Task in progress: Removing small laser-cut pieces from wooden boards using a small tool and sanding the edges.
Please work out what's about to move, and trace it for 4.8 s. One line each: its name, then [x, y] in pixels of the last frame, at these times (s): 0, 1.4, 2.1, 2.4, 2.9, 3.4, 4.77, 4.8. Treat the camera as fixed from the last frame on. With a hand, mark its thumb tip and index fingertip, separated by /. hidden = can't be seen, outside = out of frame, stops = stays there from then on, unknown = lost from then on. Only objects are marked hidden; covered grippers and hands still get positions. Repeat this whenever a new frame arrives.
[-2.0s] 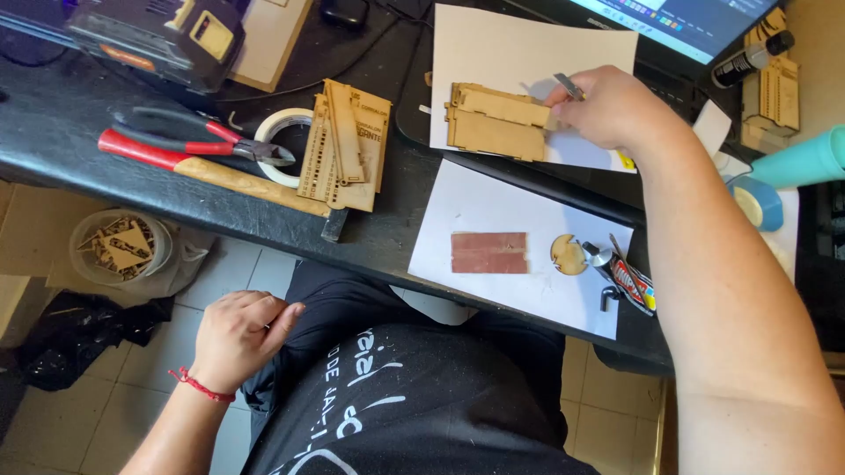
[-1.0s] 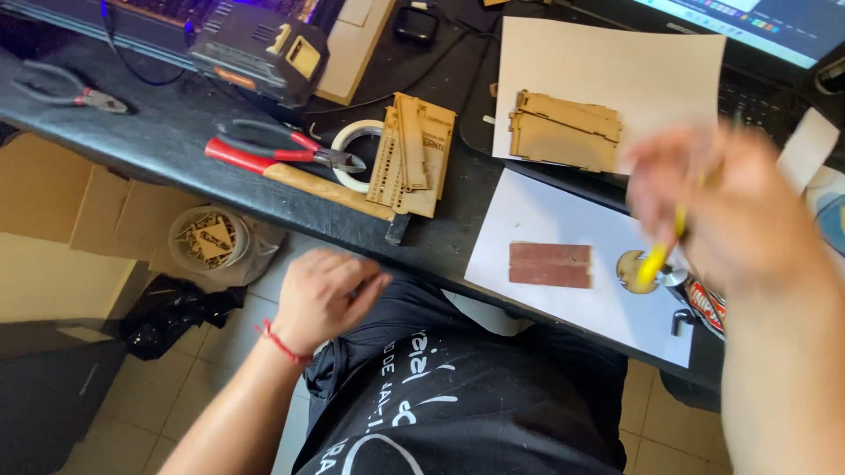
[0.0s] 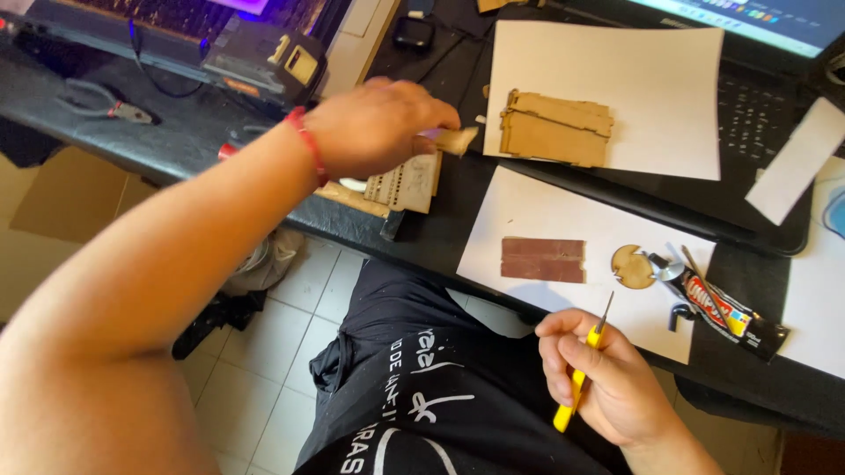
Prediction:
yellow utility knife: [581, 369] [559, 269] [585, 296] [572, 303] [566, 324] [539, 333] [555, 294] [558, 290]
wooden strip with eyelet: [449, 139] [524, 224] [590, 226] [570, 271] [565, 272] [534, 275] [493, 355] [495, 350]
thin wooden offcut: hidden hidden [398, 290] [261, 292] hidden hidden hidden hidden
left hand: [432, 147]/[453, 126] [509, 250]/[493, 265] [406, 314]/[402, 314] [277, 293]/[283, 311] [318, 302]/[325, 297] [396, 295]/[406, 287] [503, 302]/[510, 337] [504, 300]/[509, 333]
right hand: [563, 342]/[541, 334] [524, 247]/[523, 266] [569, 261]/[579, 278] [555, 266]/[570, 289] [549, 296]/[563, 325] [516, 309]/[531, 325] [518, 288]/[517, 260] [517, 286]/[518, 245]

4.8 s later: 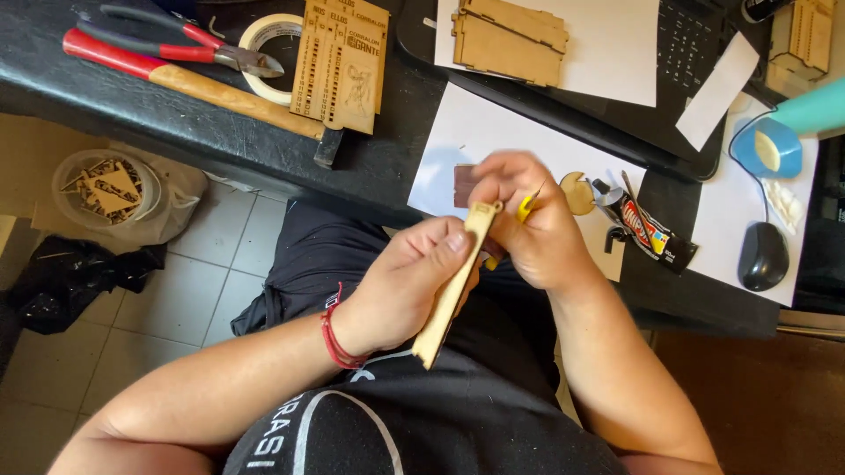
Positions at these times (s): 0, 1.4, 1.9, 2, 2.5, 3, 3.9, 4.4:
yellow utility knife: [519, 218] [476, 252] [476, 253] [472, 262] [466, 278] [482, 265] [495, 296] [513, 279]
wooden strip with eyelet: [456, 285] [452, 251] [454, 246] [454, 246] [453, 239] [455, 239] [448, 235] [466, 229]
left hand: [466, 230]/[470, 266] [442, 198]/[465, 242] [444, 193]/[465, 232] [446, 191]/[463, 229] [439, 188]/[460, 219] [442, 189]/[462, 227] [440, 186]/[443, 231] [456, 195]/[454, 223]
right hand: [477, 214]/[476, 170] [485, 241]/[476, 235] [485, 247]/[476, 237] [479, 257]/[469, 244] [476, 274]/[464, 263] [495, 260]/[484, 247] [497, 302]/[480, 280] [475, 263]/[475, 279]

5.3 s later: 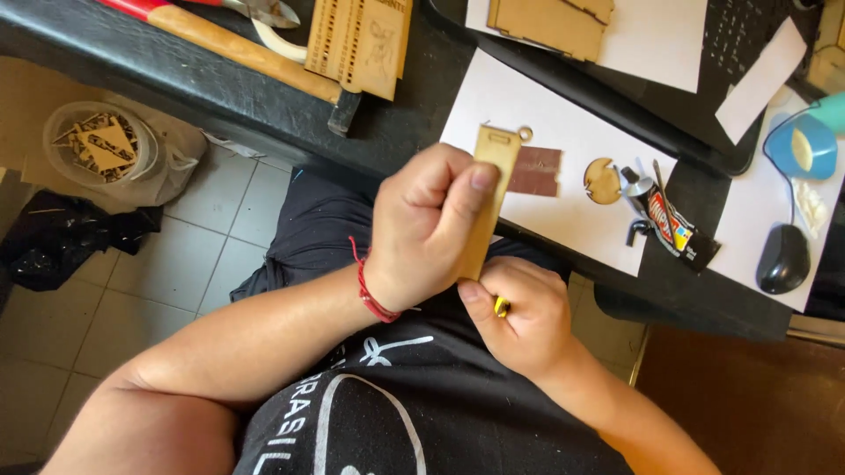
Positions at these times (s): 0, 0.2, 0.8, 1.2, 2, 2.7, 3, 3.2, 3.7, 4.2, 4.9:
yellow utility knife: [502, 306] [518, 311] [519, 246] [527, 247] [560, 269] [574, 270] [567, 274] [576, 219] [517, 137] [510, 134] [510, 133]
wooden strip with eyelet: [488, 202] [488, 210] [501, 204] [508, 208] [536, 224] [540, 222] [508, 231] [491, 209] [489, 142] [488, 135] [487, 134]
left hand: [481, 169]/[473, 202] [483, 179]/[475, 207] [519, 155]/[530, 143] [530, 160]/[522, 161] [563, 202]/[571, 206] [527, 228]/[554, 172] [509, 191]/[532, 189] [509, 194]/[527, 192] [510, 146]/[489, 164] [506, 139]/[485, 161] [505, 138]/[484, 159]
right hand: [467, 282]/[492, 307] [482, 288]/[497, 312] [481, 224]/[489, 239] [495, 230]/[493, 245] [524, 246]/[515, 275] [522, 254]/[557, 234] [531, 270]/[548, 226] [564, 219]/[554, 210] [539, 164]/[524, 133] [534, 158]/[516, 121] [535, 157]/[515, 118]

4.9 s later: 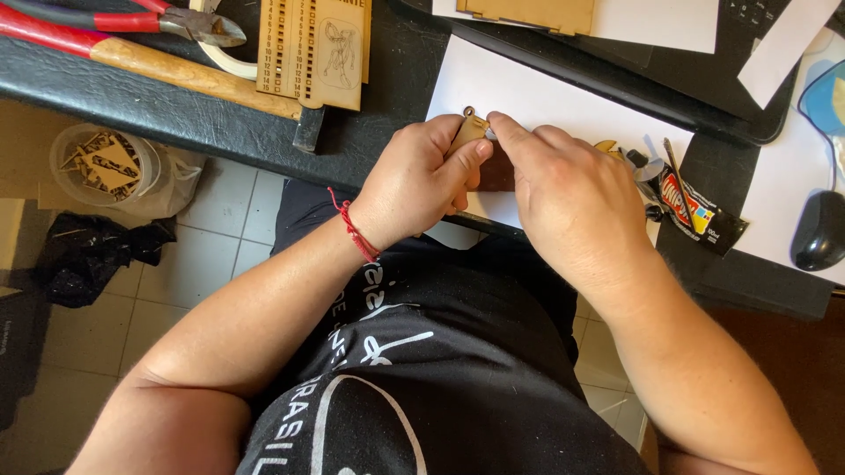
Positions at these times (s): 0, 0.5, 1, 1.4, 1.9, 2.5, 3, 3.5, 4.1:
yellow utility knife: [492, 135] [491, 135] [491, 135] [490, 135] [501, 126] [511, 118] [425, 242] [453, 252] [441, 267]
wooden strip with eyelet: [466, 140] [466, 139] [468, 136] [467, 137] [460, 132] [385, 203] [288, 264] [240, 294] [338, 242]
left hand: [487, 143]/[466, 168] [485, 144]/[467, 166] [484, 142]/[467, 164] [486, 145]/[467, 168] [484, 135]/[467, 163] [391, 216]/[396, 211] [285, 255]/[290, 251] [200, 241]/[224, 248] [294, 236]/[329, 222]
right hand: [523, 160]/[497, 117] [523, 159]/[496, 115] [533, 153]/[506, 108] [518, 154]/[493, 112] [529, 145]/[520, 87] [493, 127]/[505, 129] [392, 243]/[380, 231] [417, 255]/[411, 237] [398, 274]/[405, 274]

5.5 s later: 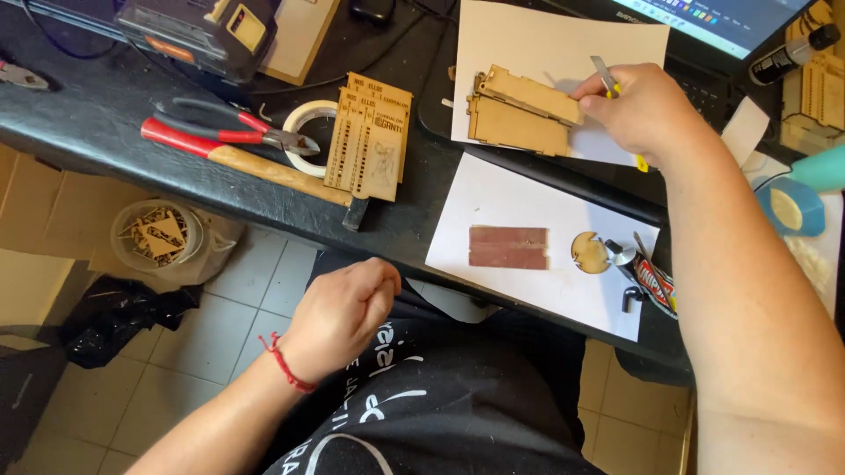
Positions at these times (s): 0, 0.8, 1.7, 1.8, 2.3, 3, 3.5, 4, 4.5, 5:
yellow utility knife: [619, 108] [559, 307] [589, 287] [587, 290] [573, 276] [598, 322] [611, 329] [589, 346] [559, 374] [573, 345]
perforated wooden board: [366, 145] [366, 145] [517, 206] [518, 215] [491, 227] [489, 216] stops
left hand: [381, 285]/[391, 292] [327, 179]/[343, 173] [454, 215]/[452, 205] [452, 226]/[449, 180] [467, 278]/[481, 183] [479, 263]/[472, 177] [535, 318]/[537, 250] [534, 330]/[535, 335] [476, 357]/[502, 348] [108, 234]/[96, 241]
right hand: [588, 100]/[580, 103] [520, 321]/[495, 288] [561, 251]/[558, 247] [563, 255]/[559, 250] [547, 249]/[537, 243] [595, 303]/[590, 279] [618, 310]/[608, 288] [596, 337]/[582, 311] [558, 368]/[546, 346] [568, 344]/[552, 322]

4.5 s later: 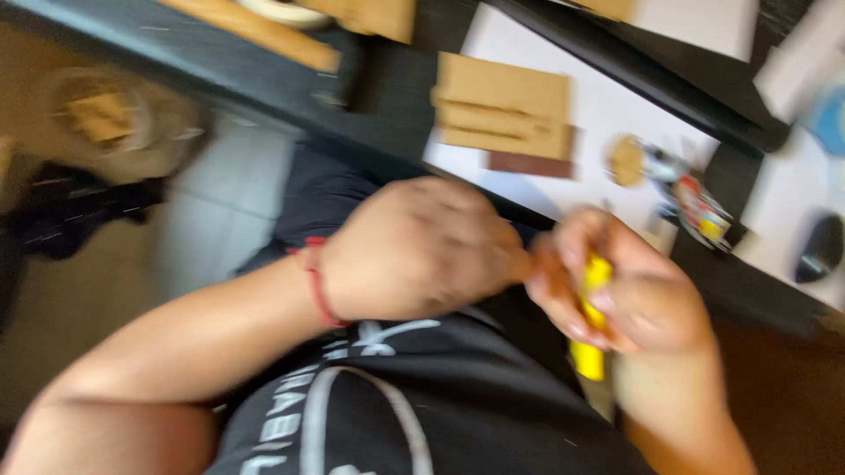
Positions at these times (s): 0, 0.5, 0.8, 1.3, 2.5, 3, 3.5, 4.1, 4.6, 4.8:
yellow utility knife: [593, 303] [589, 266] [598, 260] [588, 216] [566, 195] [569, 193] [564, 186] [573, 170] [556, 185] [551, 189]
perforated wooden board: [504, 107] [504, 107] [504, 107] [504, 107] [521, 105] [531, 98] [523, 103] stops
left hand: [502, 282]/[530, 272] outside outside [429, 164]/[431, 105] [491, 168]/[523, 45] [520, 153]/[531, 55] [501, 156]/[529, 55] [487, 159]/[526, 58] stops
right hand: [594, 297]/[579, 269] [582, 265]/[569, 240] [589, 223]/[567, 254] [586, 239]/[584, 188] [576, 215]/[559, 172] [582, 217]/[567, 172] [574, 210]/[563, 162] [582, 193]/[572, 143] [571, 212]/[552, 162] [564, 214]/[544, 163]

